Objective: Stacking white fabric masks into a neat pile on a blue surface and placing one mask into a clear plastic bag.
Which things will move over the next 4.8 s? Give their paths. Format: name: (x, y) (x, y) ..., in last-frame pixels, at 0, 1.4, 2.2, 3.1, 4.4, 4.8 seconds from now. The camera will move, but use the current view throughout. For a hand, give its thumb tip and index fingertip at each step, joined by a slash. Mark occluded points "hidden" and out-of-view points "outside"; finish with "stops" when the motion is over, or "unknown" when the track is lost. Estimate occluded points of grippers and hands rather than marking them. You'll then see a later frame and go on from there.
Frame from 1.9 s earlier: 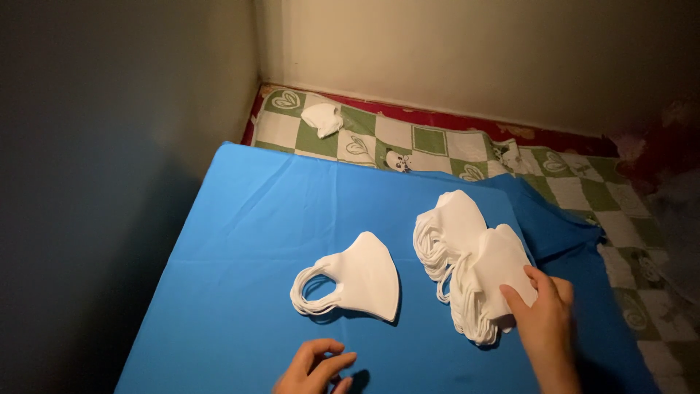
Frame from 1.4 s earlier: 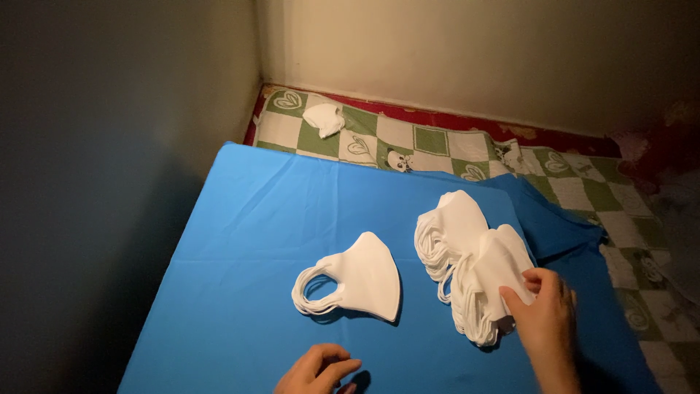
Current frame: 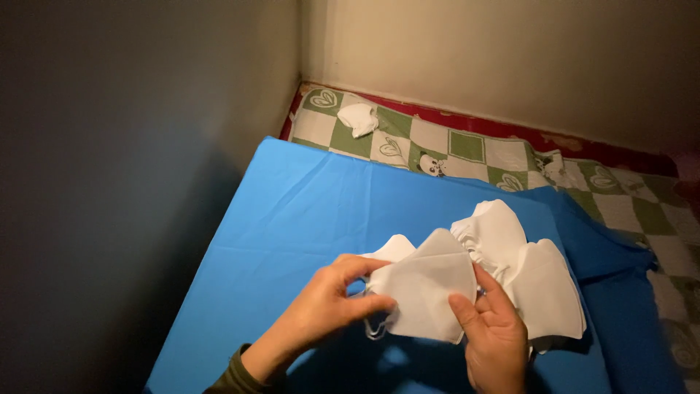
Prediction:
white fabric mask: (427, 291) (388, 279) (393, 284) (395, 287) (399, 282) (397, 280)
left hand: (386, 298)/(388, 264) (340, 265)/(346, 262) (344, 276)/(341, 259) (346, 272)/(341, 269) (349, 272)/(347, 267) (344, 276)/(345, 261)
right hand: (453, 298)/(471, 264) (412, 292)/(410, 272) (414, 292)/(411, 275) (420, 295)/(412, 274) (424, 311)/(418, 279) (549, 341)/(554, 315)

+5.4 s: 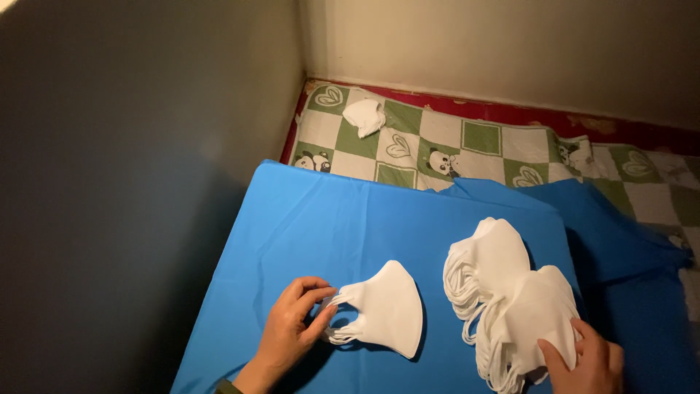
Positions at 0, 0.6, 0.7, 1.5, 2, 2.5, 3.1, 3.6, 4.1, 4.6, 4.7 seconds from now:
white fabric mask: (540, 316) (539, 328) (537, 336) (387, 311) (384, 306) (385, 306) (389, 306) (389, 306) (389, 306) hidden hidden
white fabric mask: hidden hidden hidden (539, 319) (539, 319) (539, 319) (541, 318) (540, 318) (512, 368) (399, 319) (390, 314)
left hand: (333, 306)/(335, 291) (330, 307)/(333, 290) (329, 308)/(331, 291) (337, 300)/(343, 287) (331, 315)/(337, 289) (331, 306)/(335, 290) outside/(383, 393) outside (381, 391)/(378, 376) (338, 315)/(345, 293) (333, 305)/(341, 290)
right hand: (538, 346)/(576, 325) (563, 353)/(575, 349) (564, 366)/(570, 360) (419, 326)/(422, 296) (411, 325)/(406, 298) (418, 329)/(405, 303) (547, 343)/(575, 323) (545, 344)/(579, 327) outside/(552, 353) (426, 339)/(444, 297) (420, 336)/(435, 296)

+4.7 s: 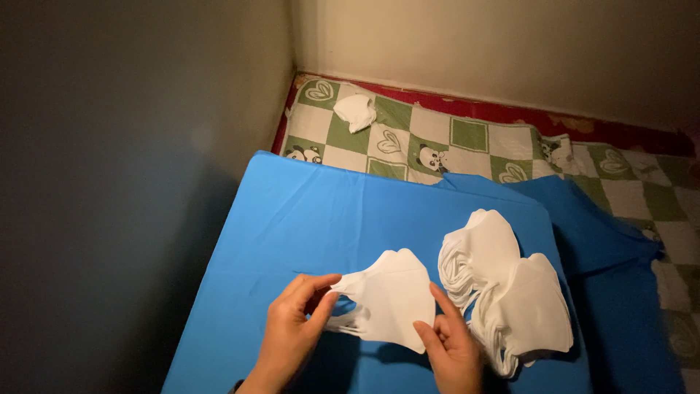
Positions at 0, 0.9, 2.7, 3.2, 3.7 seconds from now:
white fabric mask: (535, 305) (535, 305) (532, 307) (536, 318) (431, 344)
right hand: (419, 326)/(433, 286) (404, 323)/(406, 296) (529, 325)/(558, 310) (559, 336)/(572, 314) (467, 362)/(480, 315)

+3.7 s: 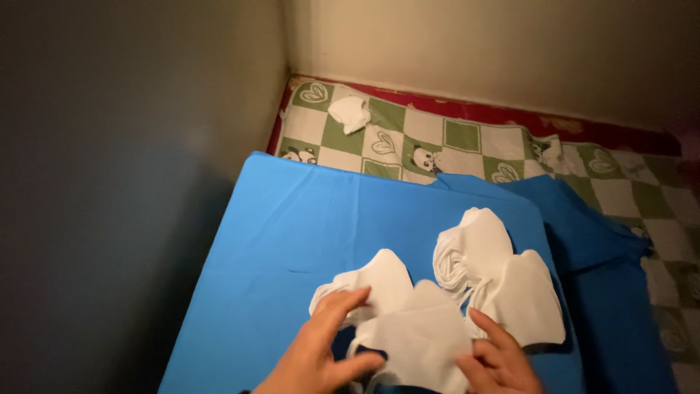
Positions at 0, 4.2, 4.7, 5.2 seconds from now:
white fabric mask: (421, 341) (376, 289) (376, 289) hidden
white fabric mask: (527, 300) (493, 340) (412, 322) (383, 298)
right hand: (458, 359)/(470, 312) (521, 350)/(523, 344) (444, 341)/(455, 303) (412, 313)/(414, 284)

